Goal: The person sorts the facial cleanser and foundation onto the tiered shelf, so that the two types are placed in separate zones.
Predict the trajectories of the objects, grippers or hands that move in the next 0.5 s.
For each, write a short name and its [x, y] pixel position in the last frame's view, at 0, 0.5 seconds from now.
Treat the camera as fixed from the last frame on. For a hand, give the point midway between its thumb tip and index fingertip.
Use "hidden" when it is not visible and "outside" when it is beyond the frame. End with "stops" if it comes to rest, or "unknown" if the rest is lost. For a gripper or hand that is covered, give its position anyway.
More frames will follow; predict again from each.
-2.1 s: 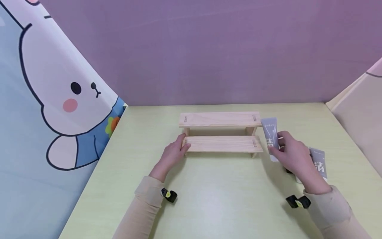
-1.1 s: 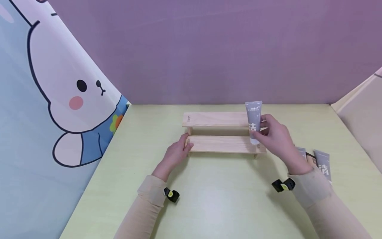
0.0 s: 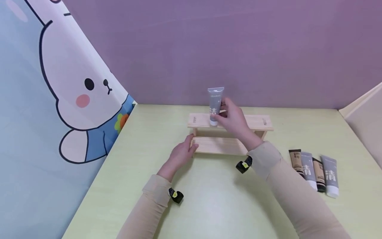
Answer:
gray facial cleanser tube: [215, 106] [204, 106]
right hand: [213, 110] [202, 110]

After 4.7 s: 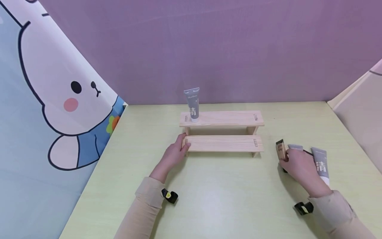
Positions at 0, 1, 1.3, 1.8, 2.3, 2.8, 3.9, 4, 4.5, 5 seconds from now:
gray facial cleanser tube: [295, 147] [295, 147] [295, 147] [295, 147] [295, 147] [295, 147] [296, 161] [296, 160] [292, 148] [282, 133]
beige foundation tube with black cap: [282, 153] [282, 143] [280, 137] [267, 127] [264, 126] [283, 156] stops
right hand: [285, 162] [282, 146] [279, 140] [266, 130] [264, 129] [282, 161] [297, 164] [297, 163] [294, 145] [282, 131]

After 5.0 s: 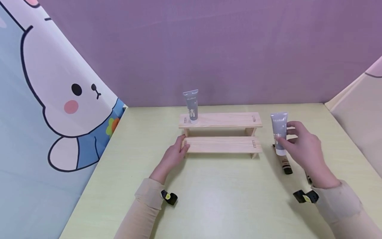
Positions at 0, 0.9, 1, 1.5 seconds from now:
gray facial cleanser tube: [280, 133] [241, 110] [235, 107] [217, 105]
right hand: [280, 132] [242, 110] [236, 107] [217, 104]

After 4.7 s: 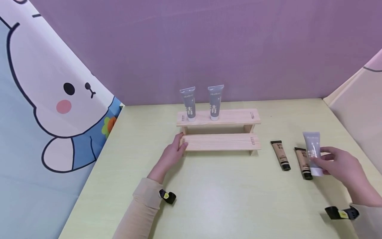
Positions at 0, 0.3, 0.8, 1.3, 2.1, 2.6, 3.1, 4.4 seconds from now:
gray facial cleanser tube: [314, 153] [308, 146] [292, 131] [271, 114] [243, 102] [238, 102] stops
right hand: [314, 155] [308, 147] [293, 132] [270, 117] [243, 105] [236, 104] [247, 109] [304, 156]

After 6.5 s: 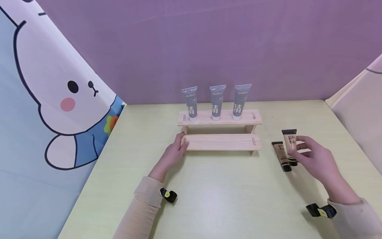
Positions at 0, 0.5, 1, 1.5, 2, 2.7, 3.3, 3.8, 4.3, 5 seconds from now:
beige foundation tube with black cap: [291, 147] [280, 140] [269, 135] [254, 130] [224, 130] [205, 132] stops
right hand: [292, 144] [280, 137] [269, 132] [253, 129] [223, 130] [204, 134] [221, 132] [247, 139] [273, 148] [281, 153]

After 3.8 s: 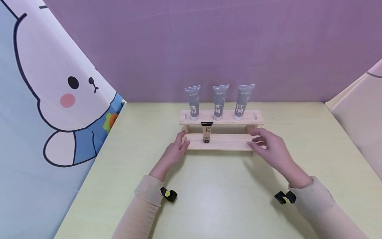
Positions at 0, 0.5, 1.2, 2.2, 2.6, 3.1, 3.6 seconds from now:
beige foundation tube with black cap: [289, 160] [289, 160] [285, 157] [282, 152] [280, 146] [271, 141] [257, 136]
right hand: [249, 139] [274, 149] [282, 154] [276, 153] [273, 148] [264, 144] [250, 139]

